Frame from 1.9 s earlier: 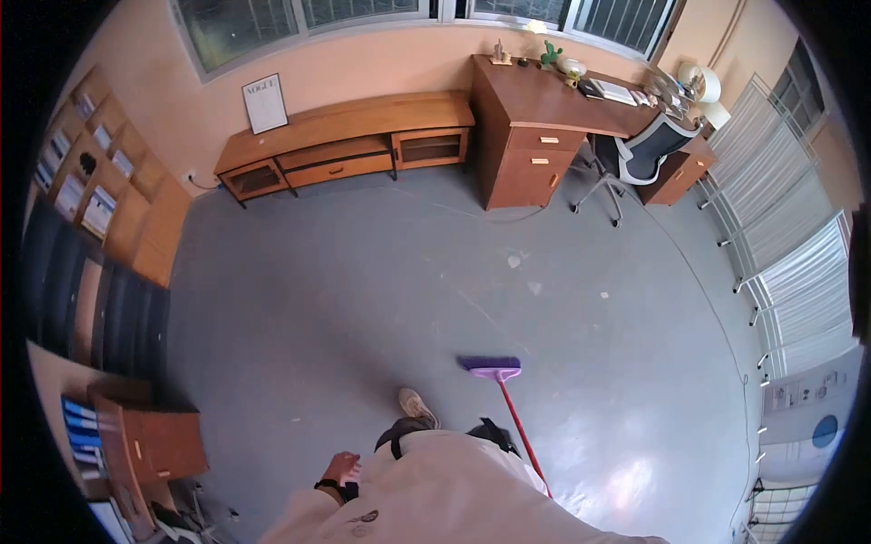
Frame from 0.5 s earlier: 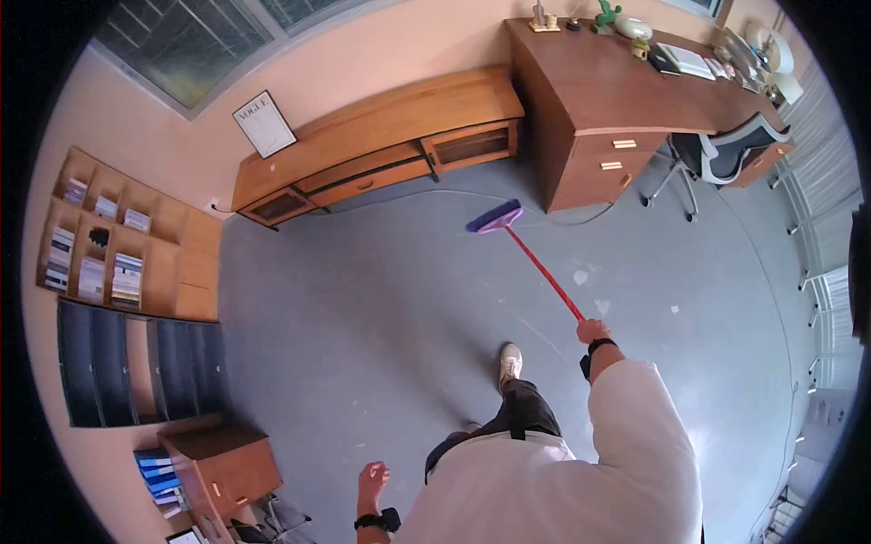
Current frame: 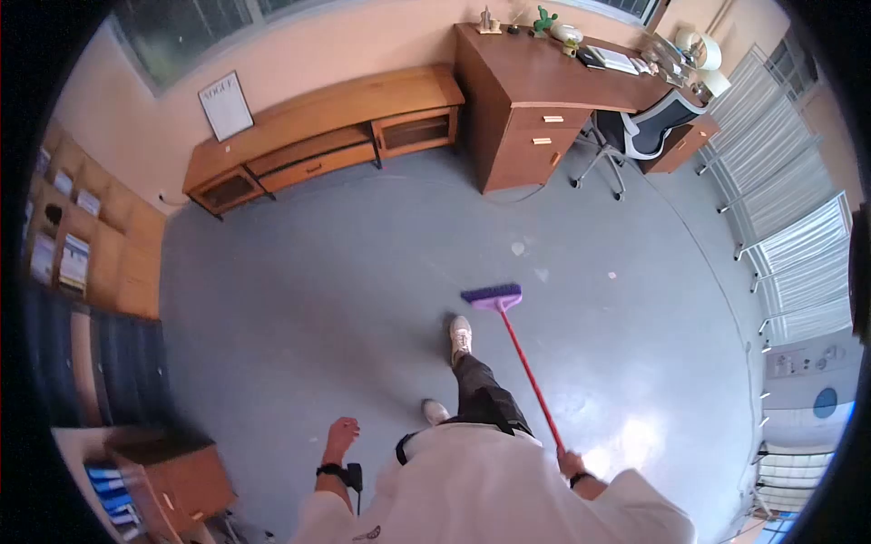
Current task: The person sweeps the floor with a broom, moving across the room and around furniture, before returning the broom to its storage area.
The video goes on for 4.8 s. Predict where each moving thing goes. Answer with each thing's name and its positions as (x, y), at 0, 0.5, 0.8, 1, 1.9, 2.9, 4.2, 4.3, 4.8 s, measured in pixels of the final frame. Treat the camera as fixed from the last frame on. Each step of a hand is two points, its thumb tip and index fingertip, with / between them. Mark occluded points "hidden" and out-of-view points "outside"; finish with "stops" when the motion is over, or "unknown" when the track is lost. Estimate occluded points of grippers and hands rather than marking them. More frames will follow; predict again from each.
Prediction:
purple broom with red handle: (525, 364) (525, 371) (500, 360) (511, 391) (483, 463) (505, 543) (434, 467) (435, 460) (392, 364)
left hand: (355, 423)/(356, 424) (360, 469)/(362, 469) (382, 512)/(384, 510) (394, 540)/(395, 537) outside outside (299, 537)/(302, 536) (297, 523)/(300, 522) (272, 470)/(275, 471)
right hand: (561, 450)/(566, 454) (568, 446)/(571, 458) (526, 410)/(528, 411) (545, 454)/(549, 453) (505, 509)/(507, 510) outside (469, 531)/(475, 538) (467, 524)/(476, 530) (455, 429)/(469, 436)

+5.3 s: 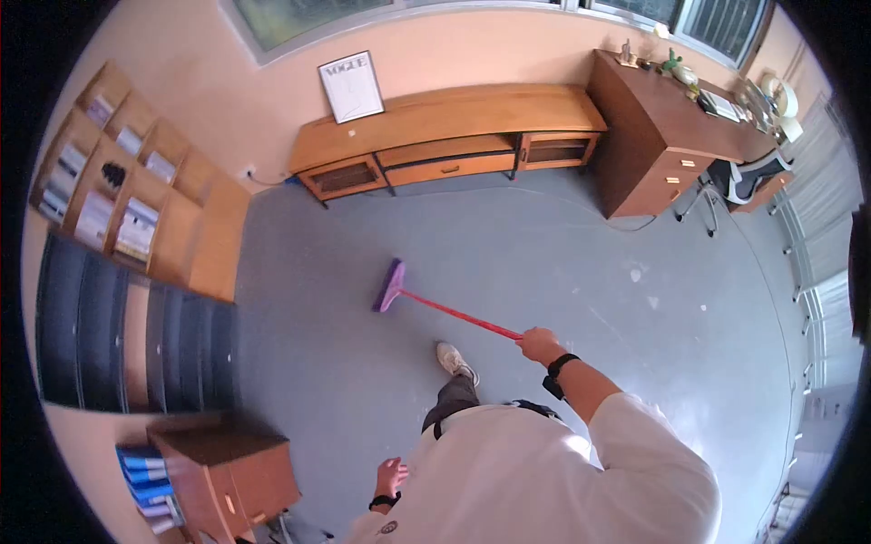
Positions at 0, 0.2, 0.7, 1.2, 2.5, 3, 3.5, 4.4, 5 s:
purple broom with red handle: (456, 314) (423, 294) (456, 235) (501, 243) (520, 418) (509, 458) (400, 392) (400, 420) (454, 511)
left hand: (401, 464)/(404, 460) (379, 419)/(383, 417) (369, 413)/(367, 408) (353, 357)/(357, 360) (366, 490)/(369, 492) (332, 519)/(337, 521) (318, 521)/(323, 520) (289, 501)/(292, 502) (297, 510)/(302, 508)
right hand: (521, 344)/(528, 346) (489, 302)/(495, 301) (524, 238)/(527, 240) (537, 302)/(542, 311) (546, 493)/(559, 494) outside (445, 465)/(457, 476) (441, 495)/(451, 493) outside

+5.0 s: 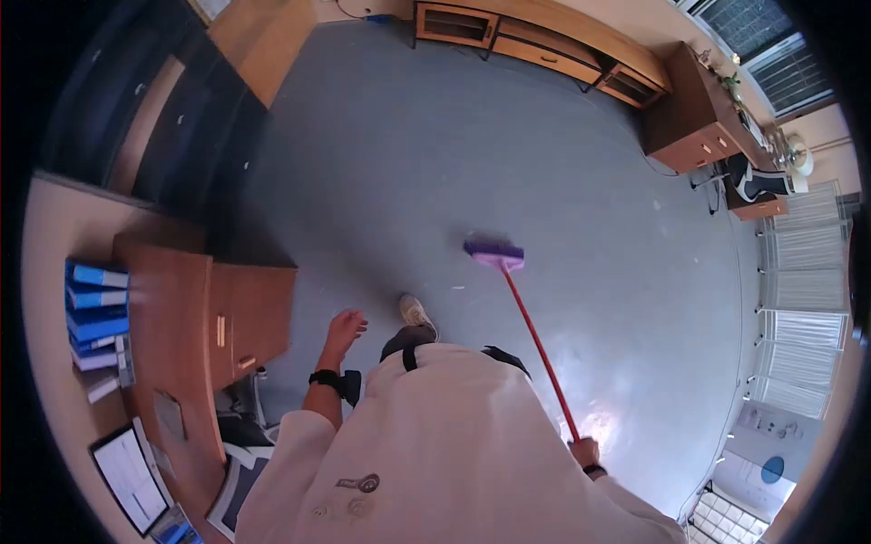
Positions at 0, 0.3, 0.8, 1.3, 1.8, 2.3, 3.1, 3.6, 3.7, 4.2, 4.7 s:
purple broom with red handle: (535, 336) (499, 270) (498, 333) (520, 468) (487, 432) (488, 461) (515, 507) (482, 521) (488, 527) (537, 532) (548, 532)
left hand: (359, 315)/(361, 316) (360, 393)/(363, 390) (388, 493)/(388, 490) (368, 493)/(370, 491) (386, 534)/(388, 532) outside outside outside outside outside outside
right hand: (569, 440)/(576, 444) (542, 332)/(548, 341) (540, 395)/(540, 394) (537, 531)/(543, 534) (525, 475)/(531, 477) (527, 489)/(531, 485) (547, 539)/(552, 539) (504, 543)/(508, 539) outside/(518, 543) outside outside

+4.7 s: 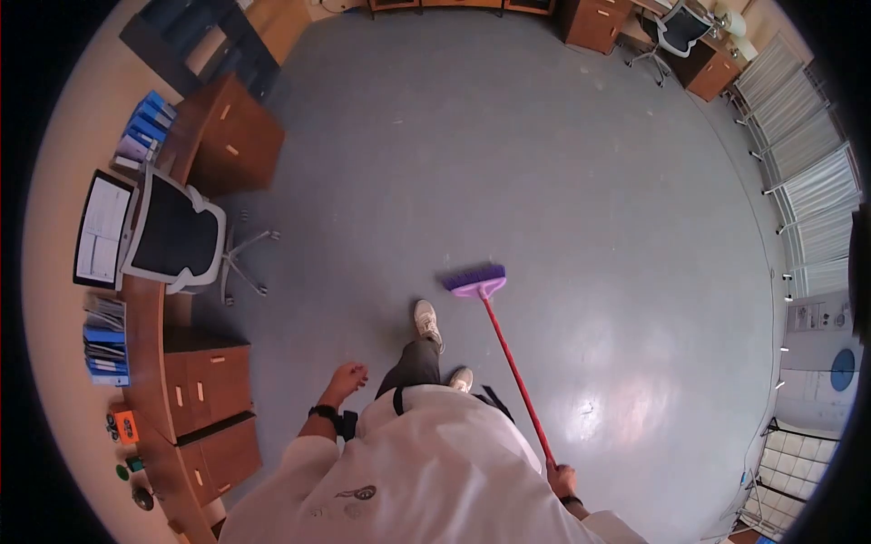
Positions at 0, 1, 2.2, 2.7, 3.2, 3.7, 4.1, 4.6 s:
purple broom with red handle: (512, 364) (562, 249) (564, 117) (558, 67) (564, 51) (572, 87) (577, 119) (592, 136)
left hand: (365, 368)/(365, 371) (381, 212)/(381, 218) (433, 96)/(433, 103) (447, 50)/(447, 54) (463, 49)/(463, 55) (469, 53)/(466, 59) (438, 116)/(437, 124) (463, 129)/(460, 136)
right hand: (549, 459)/(555, 471) (570, 336)/(577, 361) (601, 153)/(608, 173) (585, 92)/(592, 107) (592, 74)/(596, 82) (594, 121)/(599, 135) (602, 161)/(605, 177) (615, 184)/(618, 196)

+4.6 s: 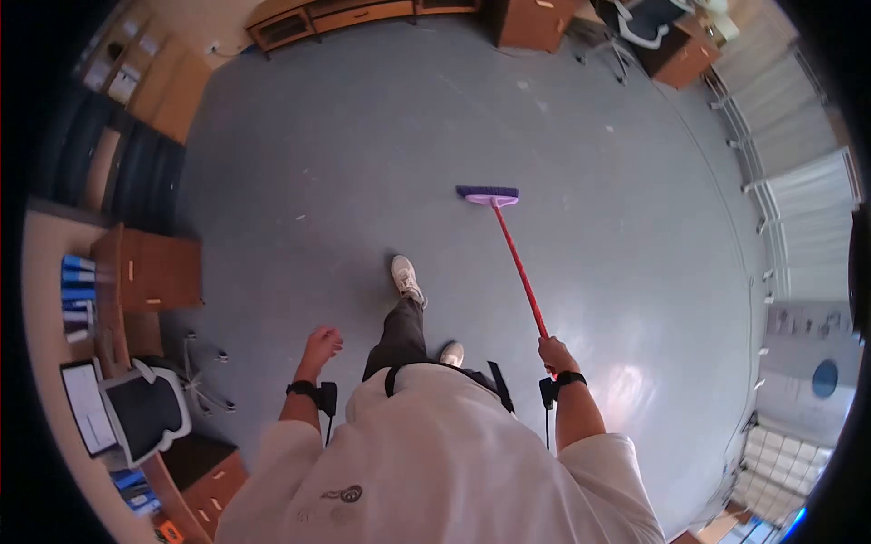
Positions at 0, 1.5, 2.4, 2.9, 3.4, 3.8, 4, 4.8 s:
purple broom with red handle: (517, 262) (506, 443) (515, 516) (466, 518) outside (492, 543) (503, 536) outside
left hand: (336, 332)/(337, 333) (355, 500)/(355, 497) outside outside outside outside outside outside
right hand: (540, 343)/(544, 351) (516, 490)/(518, 494) outside (486, 541)/(490, 541) outside outside outside outside

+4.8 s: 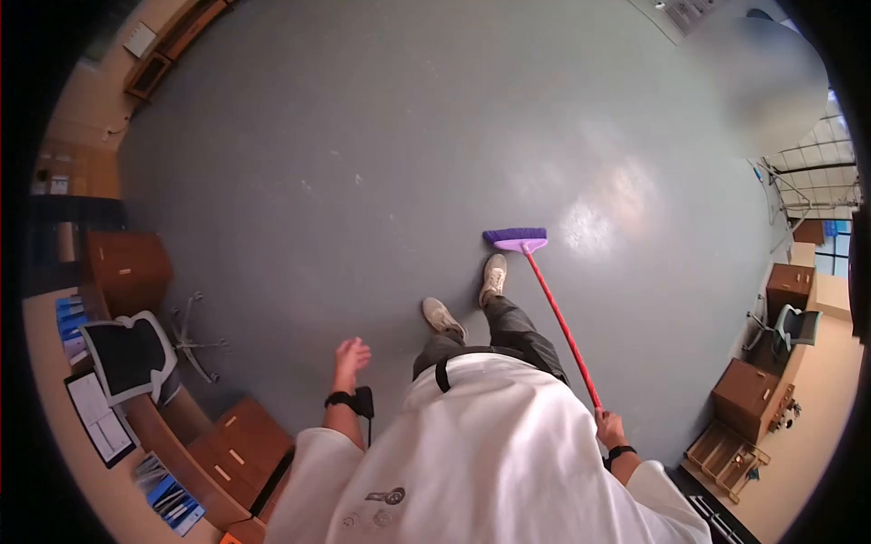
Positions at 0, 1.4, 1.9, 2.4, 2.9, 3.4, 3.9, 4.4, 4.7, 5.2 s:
purple broom with red handle: (559, 318) (543, 401) (486, 420) (428, 437) (545, 467) (546, 462) (556, 410) (568, 472) (563, 495) (568, 482)
left hand: (359, 339)/(362, 341) (390, 470)/(389, 466) (369, 492)/(370, 489) (394, 528)/(396, 525) (437, 530)/(437, 526) (440, 535)/(438, 531) (418, 519)/(417, 514) (480, 474)/(477, 469) (493, 496)/(489, 491) (445, 537)/(443, 533)
right hand: (598, 407)/(602, 417) (582, 465)/(587, 465) (533, 470)/(542, 473) (470, 467)/(476, 462) (588, 509)/(594, 508) (584, 500)/(588, 498) (574, 442)/(572, 438) (560, 525)/(559, 527) outside (563, 504)/(558, 507)

